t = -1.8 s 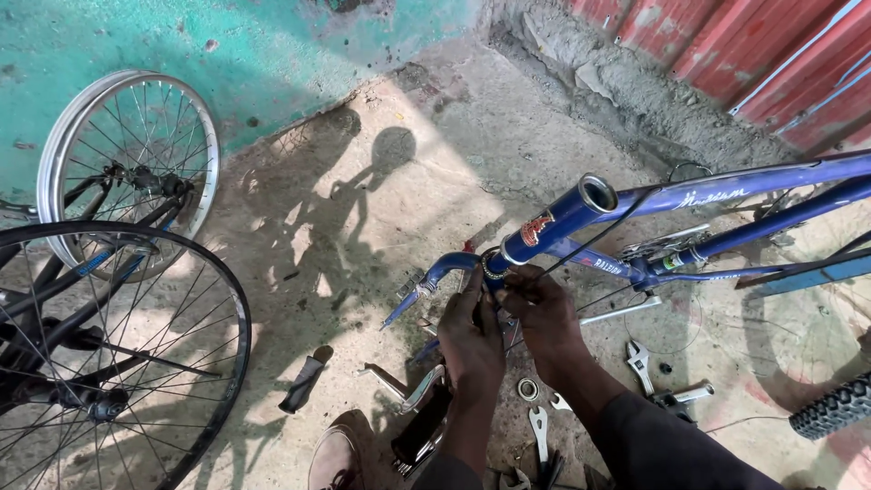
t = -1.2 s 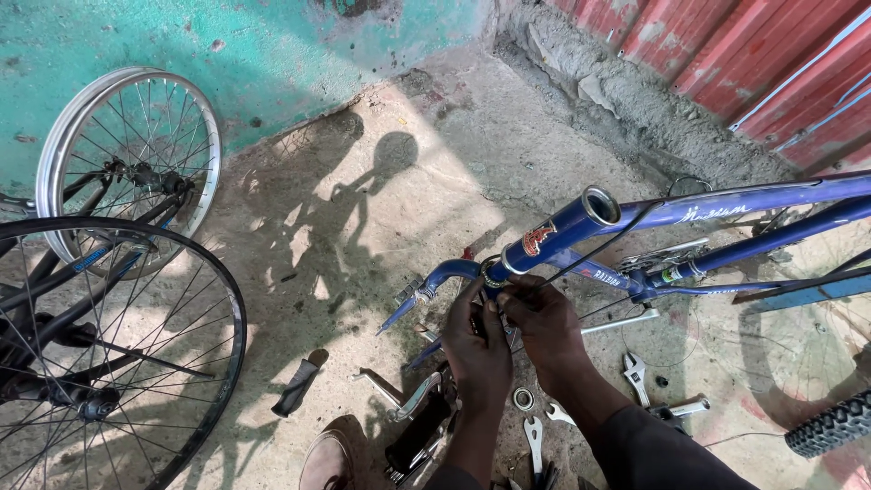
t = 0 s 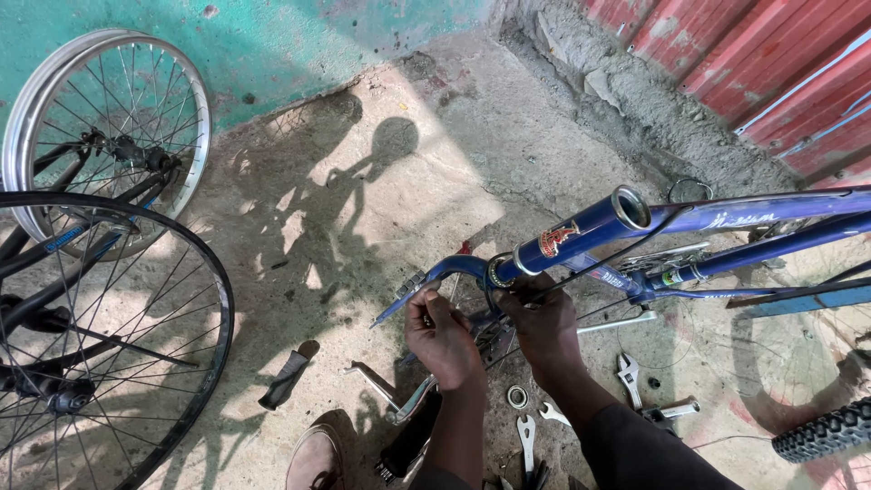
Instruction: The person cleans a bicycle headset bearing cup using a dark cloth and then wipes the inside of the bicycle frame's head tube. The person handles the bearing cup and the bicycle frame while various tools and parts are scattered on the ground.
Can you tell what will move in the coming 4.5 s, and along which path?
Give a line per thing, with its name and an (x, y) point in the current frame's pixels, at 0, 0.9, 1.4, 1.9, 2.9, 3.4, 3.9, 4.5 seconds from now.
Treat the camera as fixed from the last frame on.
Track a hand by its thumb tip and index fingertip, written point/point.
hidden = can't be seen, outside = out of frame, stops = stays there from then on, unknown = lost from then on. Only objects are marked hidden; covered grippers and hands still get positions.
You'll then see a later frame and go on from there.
caged ball bearing ring: hidden hidden hidden (408, 145) (519, 139) (645, 201) (612, 202) (617, 203)
left hand: (433, 297)/(440, 286) (553, 161)/(558, 137) (445, 134)/(437, 149) (442, 116)/(442, 129) (511, 128)/(531, 121) (636, 182)/(655, 153) (588, 190)/(584, 181) (590, 205)/(587, 189)
right hand: (490, 293)/(505, 281) (639, 286)/(642, 302) (490, 297)/(507, 282) (486, 275)/(506, 265) (580, 355)/(566, 365) (616, 231)/(644, 175) (604, 224)/(619, 185) (623, 230)/(617, 219)

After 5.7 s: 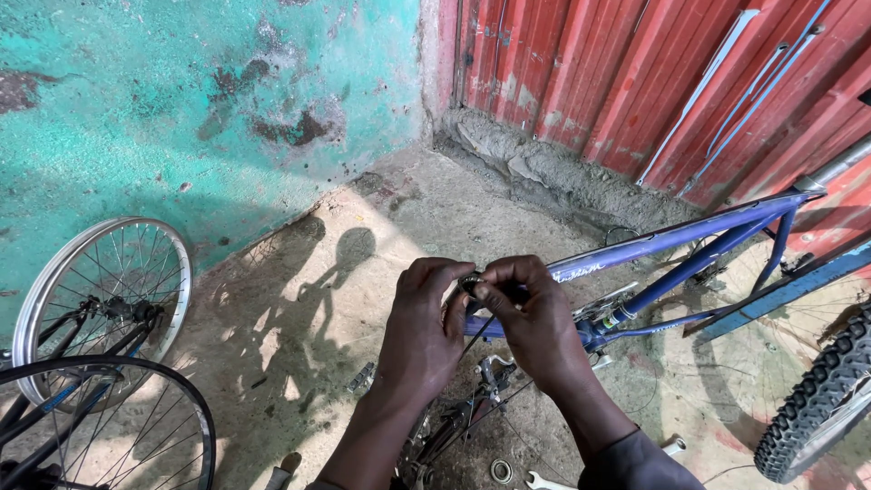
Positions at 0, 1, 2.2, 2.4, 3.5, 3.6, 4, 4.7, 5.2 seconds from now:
caged ball bearing ring: (471, 279) (426, 275) (435, 281) (440, 282) (441, 294) (437, 294) (420, 291) hidden hidden
left hand: (462, 297)/(470, 267) (422, 272)/(435, 267) (433, 283)/(455, 281) (436, 281)/(456, 278) (434, 288)/(451, 287) (432, 288)/(450, 287) (414, 293)/(441, 282) (462, 290)/(468, 260) (458, 301)/(453, 279)
right hand: (479, 289)/(487, 282) (466, 303)/(474, 281) (473, 306)/(463, 285) (479, 302)/(480, 293) (470, 310)/(468, 277) (474, 304)/(473, 278) (472, 299)/(482, 292) (471, 299)/(471, 292) (609, 282)/(614, 276)

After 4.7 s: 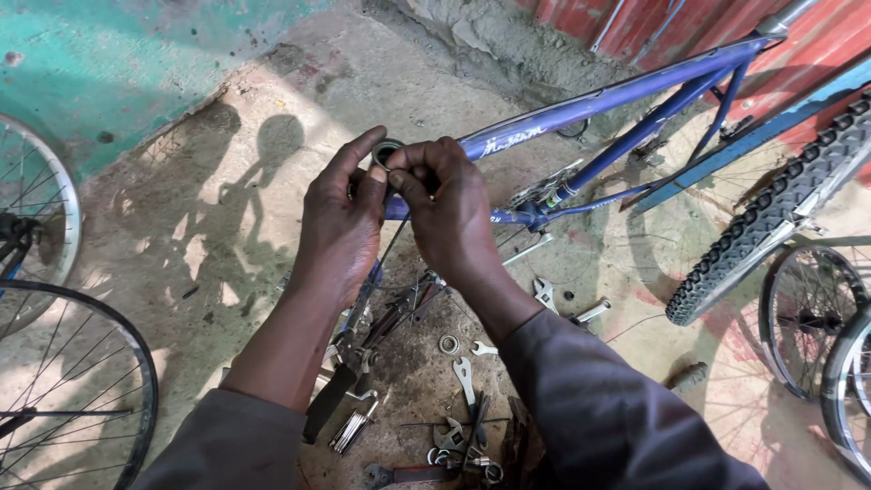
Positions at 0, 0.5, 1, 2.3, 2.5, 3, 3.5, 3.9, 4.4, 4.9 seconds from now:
dark cloth rag: (519, 442) (519, 442) (519, 442) outside outside (504, 461) (474, 372) (472, 361) (482, 377) (438, 340)
left hand: (377, 166)/(383, 127) (373, 178)/(369, 154) (436, 224)/(443, 209) (472, 332)/(459, 331) (467, 338)/(447, 337) (470, 350)/(463, 352) (474, 372)/(459, 376) (419, 372)/(413, 374) (502, 384)/(484, 307) (459, 281)/(420, 321)
right hand: (390, 176)/(389, 167) (545, 142)/(551, 135) (645, 219)/(654, 227) (464, 441)/(479, 447) (444, 487)/(461, 487) outside/(497, 481) (474, 353)/(475, 310) (522, 309)/(521, 297) (479, 317)/(459, 332) (497, 304)/(489, 291)

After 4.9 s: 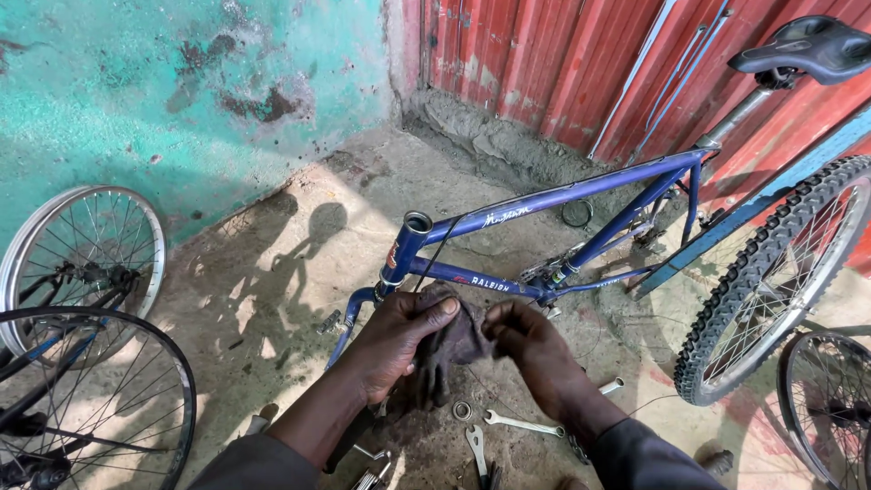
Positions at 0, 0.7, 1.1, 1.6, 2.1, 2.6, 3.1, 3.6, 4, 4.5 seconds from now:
caged ball bearing ring: hidden hidden hidden hidden hidden (427, 311) (453, 310) stops
dark cloth rag: (442, 347) (454, 348) (451, 359) (457, 383) (466, 367) (456, 367) (461, 367) stops
left hand: (459, 303)/(429, 331) (462, 299)/(463, 322) (446, 285)/(429, 265) (415, 265)/(422, 292) (464, 311)/(462, 317) (402, 266)/(458, 271) (456, 308)/(463, 300) (458, 304)/(461, 301) (465, 306)/(470, 308) (460, 304)/(465, 299)
right hand: (494, 340)/(487, 327) (494, 322)/(459, 315) (488, 306)/(481, 325) (480, 326)/(469, 338) (479, 330)/(457, 324) (465, 321)/(462, 324) (462, 312)/(463, 321) (474, 310)/(467, 328) (473, 308)/(467, 321) (474, 308)/(466, 319)

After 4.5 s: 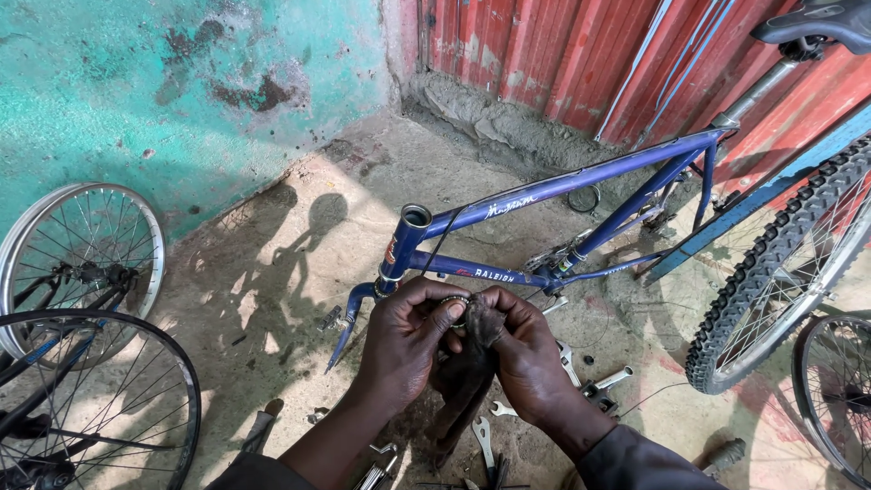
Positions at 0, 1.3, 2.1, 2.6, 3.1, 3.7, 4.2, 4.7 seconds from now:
caged ball bearing ring: (456, 310) (459, 312) (466, 312) (472, 318) (461, 316) (466, 321) (465, 314) (439, 293)
left hand: (462, 305)/(467, 299) (463, 307)/(473, 295) (464, 306)/(468, 306) (468, 307)/(477, 303) (466, 311)/(462, 305) (471, 310)/(466, 315) (464, 305)/(458, 313) (434, 282)/(434, 294)
right hand: (476, 309)/(468, 321) (487, 302)/(468, 317) (496, 291)/(479, 334) (493, 291)/(490, 324) (474, 300)/(476, 328) (476, 301)/(468, 323) (528, 269)/(472, 299) (462, 335)/(448, 317)

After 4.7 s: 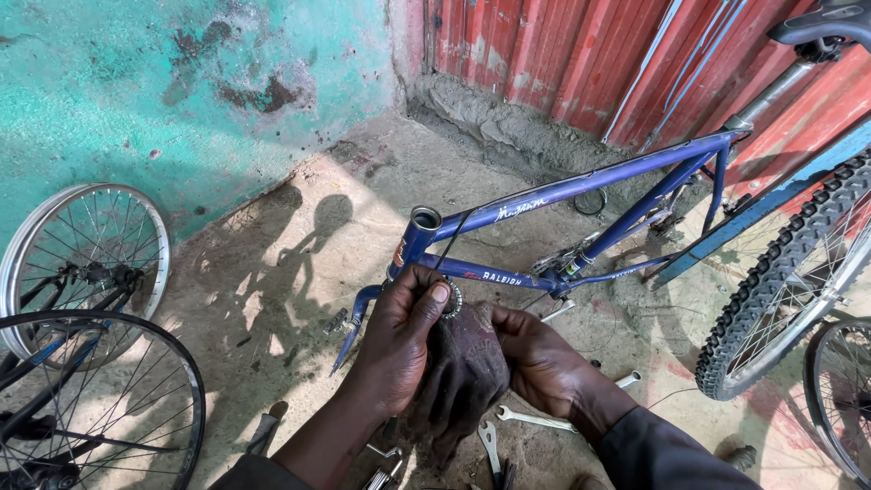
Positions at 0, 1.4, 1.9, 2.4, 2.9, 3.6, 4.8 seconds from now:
caged ball bearing ring: (448, 299) (476, 317) stops
dark cloth rag: (463, 370) (479, 371) stops
left hand: (443, 288)/(443, 301) (480, 319)/(476, 312) (477, 322)/(470, 320) (482, 322)/(478, 320) (474, 318)/(471, 317) (470, 320)/(469, 315) (475, 311)/(473, 321)
right hand: (470, 341)/(456, 323) (489, 303)/(489, 311) (475, 314)/(490, 320) (496, 289)/(495, 319) (492, 309)/(491, 321) (482, 313)/(486, 310) (497, 294)/(494, 318)

